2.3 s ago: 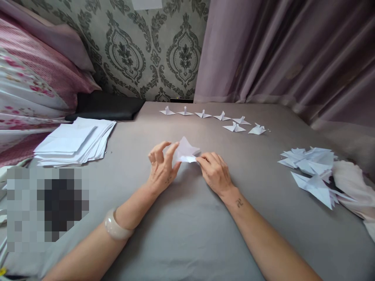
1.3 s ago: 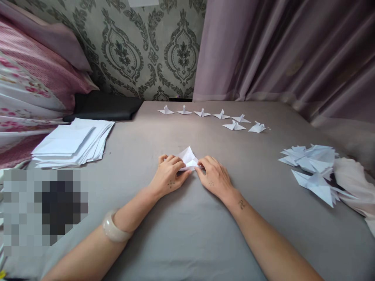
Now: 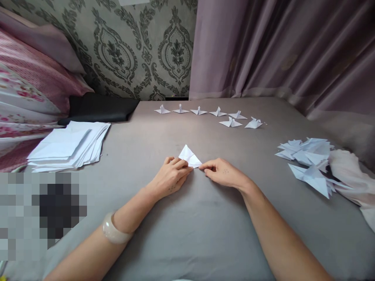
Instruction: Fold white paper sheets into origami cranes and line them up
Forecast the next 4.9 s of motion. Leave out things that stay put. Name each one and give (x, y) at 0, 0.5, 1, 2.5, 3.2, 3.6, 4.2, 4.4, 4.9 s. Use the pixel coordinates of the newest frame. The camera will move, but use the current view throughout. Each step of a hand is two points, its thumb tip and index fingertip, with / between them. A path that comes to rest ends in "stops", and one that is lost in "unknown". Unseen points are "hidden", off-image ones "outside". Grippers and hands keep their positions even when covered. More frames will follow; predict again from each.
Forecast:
white origami crane: (189, 158) (188, 157) (185, 158) (187, 155) (186, 155) (188, 158) (179, 152) (182, 158) (187, 156)
left hand: (188, 173)/(195, 170) (189, 172)/(194, 166) (184, 168)/(185, 171) (184, 167)/(187, 164) (185, 167)/(189, 163) (180, 163)/(191, 154) (170, 152)/(174, 153) (176, 154)/(178, 154) (184, 160)/(186, 156)
right hand: (208, 171)/(198, 172) (198, 164)/(199, 164) (198, 165)/(195, 168) (199, 173)/(193, 173) (207, 174)/(200, 174) (205, 170)/(199, 171) (191, 163)/(194, 156) (190, 164)/(191, 159) (196, 158)/(192, 156)

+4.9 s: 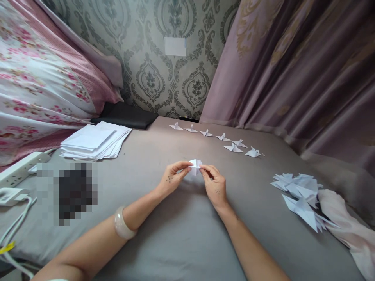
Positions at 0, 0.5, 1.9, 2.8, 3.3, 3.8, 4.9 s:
white origami crane: (195, 166) (194, 177) (190, 176) (192, 174) (192, 177) (194, 169) (191, 178)
left hand: (192, 169)/(194, 167) (195, 172)/(189, 174) (187, 173)/(193, 171) (192, 172)/(191, 167) (194, 175)/(193, 175) (193, 172)/(190, 171) (185, 182)/(191, 179)
right hand: (202, 169)/(199, 167) (199, 171)/(194, 173) (194, 175)/(192, 172) (195, 172)/(195, 172) (194, 174)/(194, 175) (194, 172)/(192, 168) (197, 185)/(192, 180)

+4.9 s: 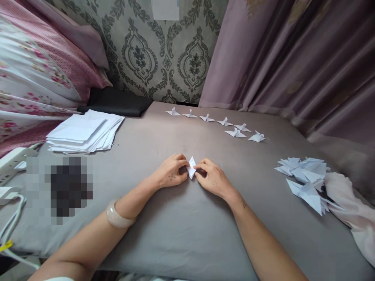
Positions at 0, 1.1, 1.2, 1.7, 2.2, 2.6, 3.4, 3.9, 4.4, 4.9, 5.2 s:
white origami crane: (192, 168) (193, 167) (195, 165) (195, 160) (195, 155) (198, 161) (193, 166) (194, 170) (194, 177) (192, 167) (192, 167)
left hand: (185, 172)/(191, 168) (191, 164)/(190, 165) (192, 164)/(192, 164) (195, 161)/(194, 157) (193, 159)/(193, 158) (194, 164)/(197, 161) (195, 164)/(194, 161) (198, 167)/(195, 168) (198, 171)/(193, 174) (191, 163)/(191, 163) (187, 164)/(190, 164)
right hand: (198, 174)/(193, 170) (197, 164)/(198, 157) (197, 163)/(198, 158) (197, 162)/(197, 160) (196, 161)/(196, 159) (201, 162)/(198, 161) (196, 163)/(192, 161) (198, 162)/(197, 163) (196, 161)/(194, 165) (195, 163)/(196, 161) (195, 164)/(195, 164)

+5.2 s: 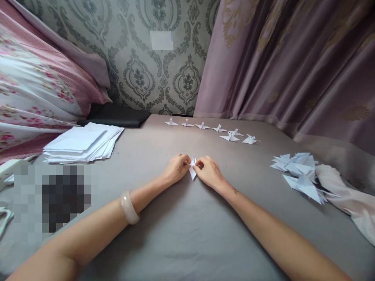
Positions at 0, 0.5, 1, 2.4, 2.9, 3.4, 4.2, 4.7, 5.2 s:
white origami crane: (193, 169) (194, 169) (194, 170) (200, 159) (199, 161) (197, 164) (197, 170) stops
left hand: (188, 167)/(191, 167) (192, 165)/(190, 169) (196, 167)/(191, 167) (202, 164)/(199, 164) (198, 159)/(199, 163) (195, 166)/(195, 165) (196, 170)/(198, 173) stops
right hand: (196, 166)/(195, 166) (198, 166)/(197, 170) (197, 167)/(199, 161) (203, 163)/(203, 159) (204, 165)/(202, 160) (200, 171)/(194, 171) (205, 171)/(199, 168) (200, 165)/(199, 168) (197, 163)/(197, 171)

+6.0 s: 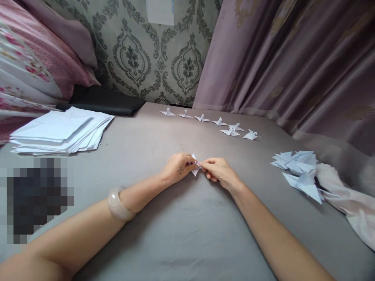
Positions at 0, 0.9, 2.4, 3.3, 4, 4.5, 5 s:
white origami crane: (195, 165) (189, 159) (193, 162) (194, 162) (193, 161) (209, 128) (211, 127)
left hand: (197, 165)/(198, 167) (180, 156)/(185, 155) (194, 159)/(197, 160) (195, 158)/(197, 162) (179, 143)/(179, 140) (183, 145)/(184, 143) (182, 149)/(185, 146)
right hand: (199, 165)/(204, 168) (199, 164)/(195, 163) (196, 155)/(194, 160) (201, 158)/(200, 161) (197, 158)/(198, 162) (208, 128)/(210, 127) (207, 129)/(211, 127)

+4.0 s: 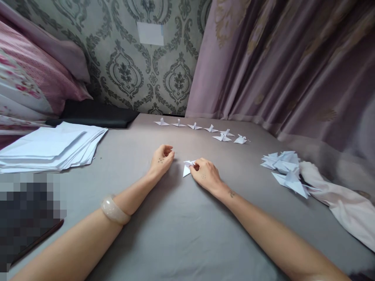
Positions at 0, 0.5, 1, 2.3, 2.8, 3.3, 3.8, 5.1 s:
white origami crane: (189, 168) (202, 135) stops
white square paper sheet: (43, 144) (43, 144) (43, 144) (120, 108) (192, 167) (191, 167) (190, 167) (193, 167)
left hand: (175, 152)/(174, 148) (179, 153)/(179, 151) (177, 157)/(181, 154) (117, 131)/(121, 131) (179, 182)/(183, 184) (177, 169)/(172, 177) (177, 169)/(171, 170) (191, 164)/(186, 164)
right hand: (193, 165)/(194, 169) (201, 135)/(203, 134) (201, 136)/(204, 134) (207, 156)/(207, 148) (208, 177)/(196, 175) (202, 170)/(204, 176) (204, 169)/(211, 175) (208, 183)/(194, 167)

